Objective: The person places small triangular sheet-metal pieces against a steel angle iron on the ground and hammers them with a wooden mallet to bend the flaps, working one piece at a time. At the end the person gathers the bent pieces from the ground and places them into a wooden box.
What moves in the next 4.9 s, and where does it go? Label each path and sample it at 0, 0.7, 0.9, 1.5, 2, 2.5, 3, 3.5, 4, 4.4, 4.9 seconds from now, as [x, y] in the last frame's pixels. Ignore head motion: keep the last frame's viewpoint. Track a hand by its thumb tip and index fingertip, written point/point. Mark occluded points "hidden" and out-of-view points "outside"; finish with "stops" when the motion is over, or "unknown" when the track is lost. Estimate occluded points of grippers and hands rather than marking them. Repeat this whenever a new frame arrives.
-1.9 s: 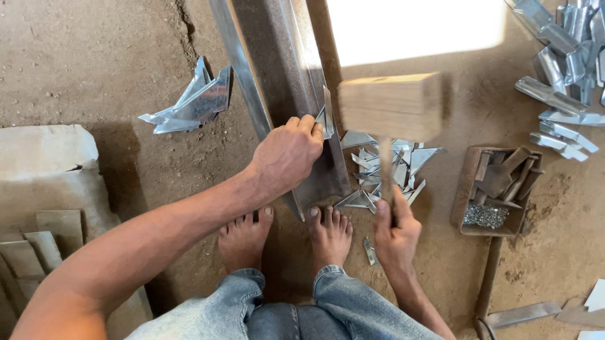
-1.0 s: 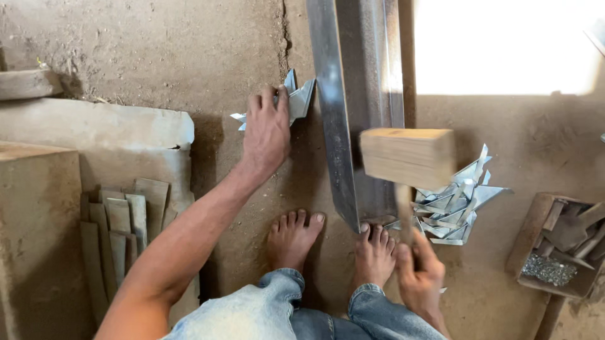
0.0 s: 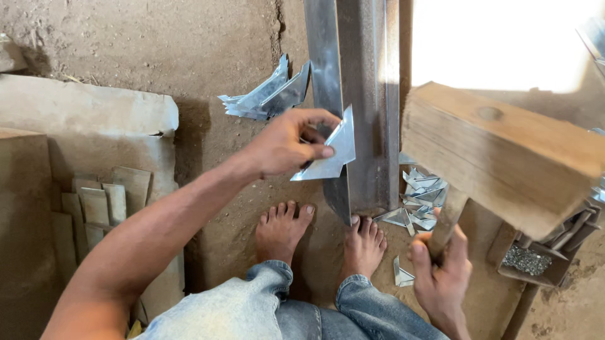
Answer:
wooden mallet: [496, 161] [507, 203] [444, 144] [434, 127] [562, 158] [421, 145] [514, 130] [520, 159] [452, 112] [461, 116] [436, 131]
triangular sheet-metal piece: [335, 151] [335, 151] [334, 150] [335, 148] [335, 148] [339, 144] [337, 144] [360, 128] [376, 107] stops
left hand: [331, 153]/[338, 130] [331, 154]/[334, 139] [335, 153]/[336, 137] [331, 150]/[333, 133] [333, 151]/[332, 137] [336, 150]/[326, 138] [338, 144]/[320, 141] [359, 163]/[350, 152] [369, 99]/[360, 92] [367, 94]/[363, 87] [361, 95]/[360, 96]
right hand: [419, 247]/[437, 224] [435, 256]/[428, 241] [414, 226]/[413, 229] [419, 231]/[416, 228] [455, 245]/[436, 239] [410, 226]/[400, 230] [426, 228]/[403, 229] [428, 238]/[432, 228] [426, 230]/[446, 207] [420, 236]/[441, 213] [411, 237]/[429, 215]

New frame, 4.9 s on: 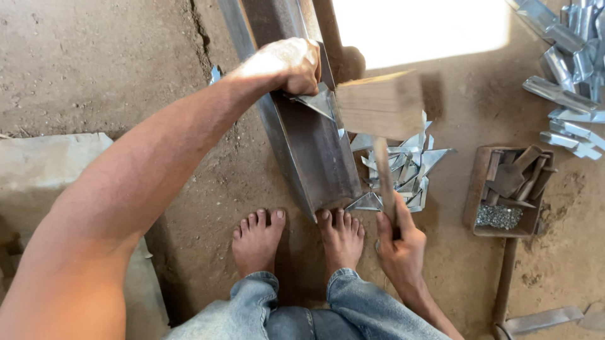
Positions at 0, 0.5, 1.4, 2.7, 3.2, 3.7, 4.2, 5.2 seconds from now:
wooden mallet: [380, 111] [376, 126] [385, 127] [529, 258] [356, 137] [488, 118] [531, 127] [395, 103]
triangular sheet-metal piece: [320, 101] [344, 189] [282, 133] stops
left hand: [305, 91]/[306, 91] [323, 215]/[321, 199] [267, 133]/[272, 134] [269, 129]/[266, 131] [269, 129]/[268, 130] [272, 128]/[270, 129] [272, 128]/[260, 108] [293, 136]/[270, 119]
right hand: [383, 219]/[396, 193] [375, 227]/[396, 207] [392, 198]/[407, 190] [437, 257]/[404, 229] [390, 209]/[379, 211] [415, 214]/[390, 210] [488, 233]/[442, 218] [385, 195]/[374, 208]

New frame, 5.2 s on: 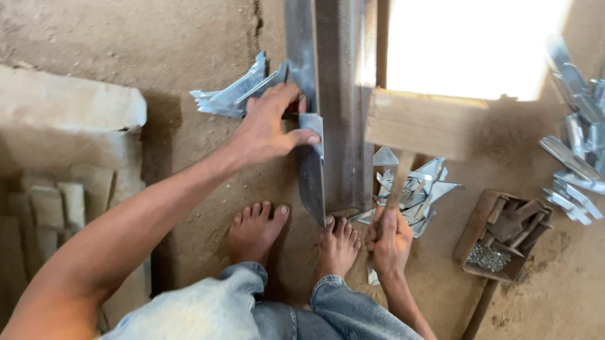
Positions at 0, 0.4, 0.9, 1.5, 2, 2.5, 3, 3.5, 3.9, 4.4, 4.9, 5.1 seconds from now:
wooden mallet: [423, 129] [469, 139] [425, 168] [406, 164] [486, 187] [378, 153] [422, 155] [470, 192] [453, 164] [474, 146] [489, 188] [514, 143]
triangular sheet-metal piece: [313, 129] [369, 136] [363, 144] [362, 143] hidden hidden hidden hidden hidden hidden hidden hidden
triangular sheet-metal piece: [267, 92] [267, 92] [267, 92] [267, 92] [267, 92] [277, 81] [311, 149] [312, 150] [312, 148] [314, 147] stops
left hand: [321, 138]/[302, 116] [343, 165]/[355, 150] [339, 169]/[346, 153] [337, 170]/[346, 152] [372, 200]/[387, 177] [258, 100]/[263, 76] [311, 156]/[314, 139] [308, 154]/[310, 137] [314, 154]/[310, 138] [308, 150]/[310, 137] [309, 152]/[302, 141] [308, 152]/[296, 140]
right hand: [390, 214]/[375, 224] [412, 226]/[417, 208] [391, 239]/[402, 223] [387, 239]/[400, 223] [417, 249]/[424, 232] [366, 230]/[376, 212] [385, 235]/[387, 225] [411, 250]/[400, 240] [398, 238]/[390, 234] [408, 243]/[394, 236] [384, 231]/[370, 231] [431, 235]/[401, 229]

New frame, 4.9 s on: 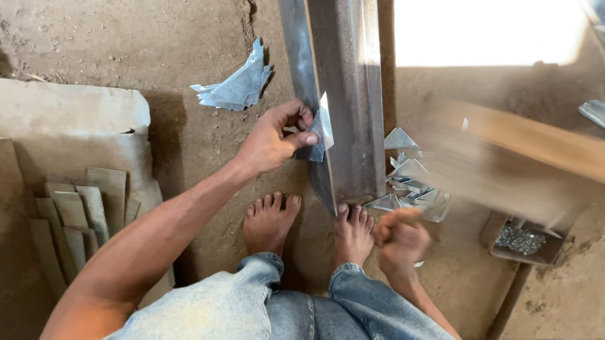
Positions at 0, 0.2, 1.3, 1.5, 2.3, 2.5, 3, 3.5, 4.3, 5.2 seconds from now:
wooden mallet: [515, 165] [545, 112] [517, 110] [445, 97] [423, 119] [413, 123] [418, 126] [437, 118] [416, 144] [543, 207]
triangular sheet-metal piece: [320, 132] [319, 130] [359, 102] [360, 101] [359, 100] [369, 121] [340, 196] [315, 119] stops
left hand: [316, 140]/[307, 129] [315, 140]/[302, 128] [356, 81]/[354, 74] [358, 83]/[350, 72] [349, 83]/[352, 81] [339, 115]/[347, 115] [341, 176]/[339, 169] [294, 113]/[291, 114] [293, 110]/[288, 110] [296, 106]/[289, 104]
right hand: [399, 218]/[386, 217] [451, 220]/[418, 215] [438, 224]/[455, 199] [418, 221]/[431, 195] [404, 220]/[418, 199] [400, 221]/[432, 194] [369, 205]/[380, 194] [432, 215]/[439, 200] [404, 224]/[410, 229] [418, 240]/[408, 229]

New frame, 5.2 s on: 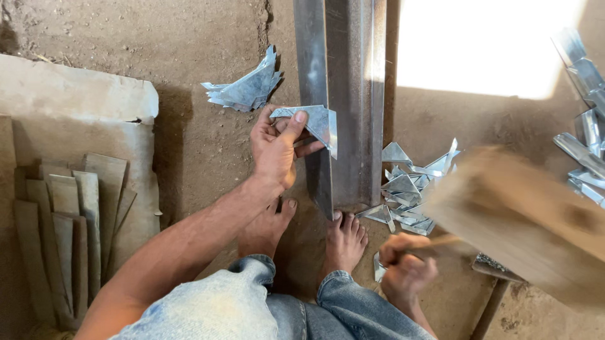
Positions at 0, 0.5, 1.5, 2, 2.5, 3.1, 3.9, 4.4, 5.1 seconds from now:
wooden mallet: [525, 222] [408, 119] [407, 126] [545, 170] [466, 128] [417, 139] [447, 165] [474, 183] [423, 148]
triangular sheet-metal piece: [319, 125] [317, 122] [321, 121] [320, 122] [320, 119] [363, 134] [368, 134] hidden hidden
left hand: [301, 113]/[294, 111] [303, 114]/[296, 112] [323, 135]/[303, 107] [327, 134]/[307, 106] [328, 135]/[307, 107] [340, 163]/[350, 151] [339, 162]/[350, 144] [343, 150]/[353, 135] [307, 129]/[308, 111]
right hand: [408, 249]/[398, 239] [389, 218]/[382, 224] [399, 233]/[376, 228] [411, 232]/[387, 233] [401, 220]/[385, 228] [400, 231]/[400, 215] [401, 234]/[409, 219] [405, 247]/[408, 231] [391, 236]/[394, 218]

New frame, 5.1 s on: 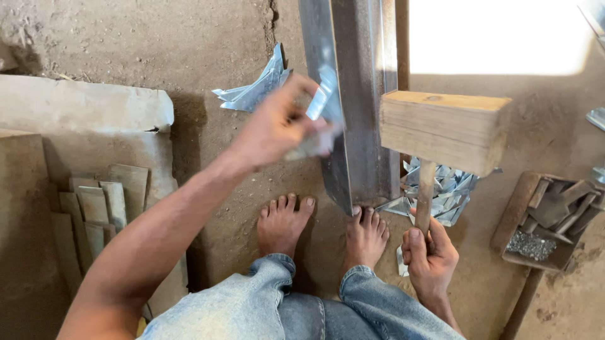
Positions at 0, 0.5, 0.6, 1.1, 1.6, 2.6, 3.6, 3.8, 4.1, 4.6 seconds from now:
wooden mallet: [442, 136] [426, 128] [428, 122] [450, 120] [470, 165] [567, 160] [528, 145] [466, 125] [504, 128] [476, 114]
triangular sheet-metal piece: [320, 123] [334, 146] [334, 145] [333, 144] [333, 144] [331, 139] [331, 136] [336, 133] [397, 103] [372, 108]
left hand: [320, 125]/[320, 107] [331, 147]/[334, 133] [332, 145]/[335, 130] [332, 145]/[333, 130] [327, 146]/[327, 132] [324, 147]/[318, 140] [330, 148]/[314, 143] [340, 155]/[328, 152] [380, 101]/[383, 87] [371, 96]/[361, 86]
right hand: [413, 229]/[415, 210] [409, 225]/[412, 205] [415, 226]/[417, 205] [418, 212]/[415, 218] [411, 220]/[415, 223] [454, 244]/[428, 227] [420, 220]/[397, 222] [419, 213]/[404, 222] [444, 218]/[446, 206] [429, 222]/[440, 200]

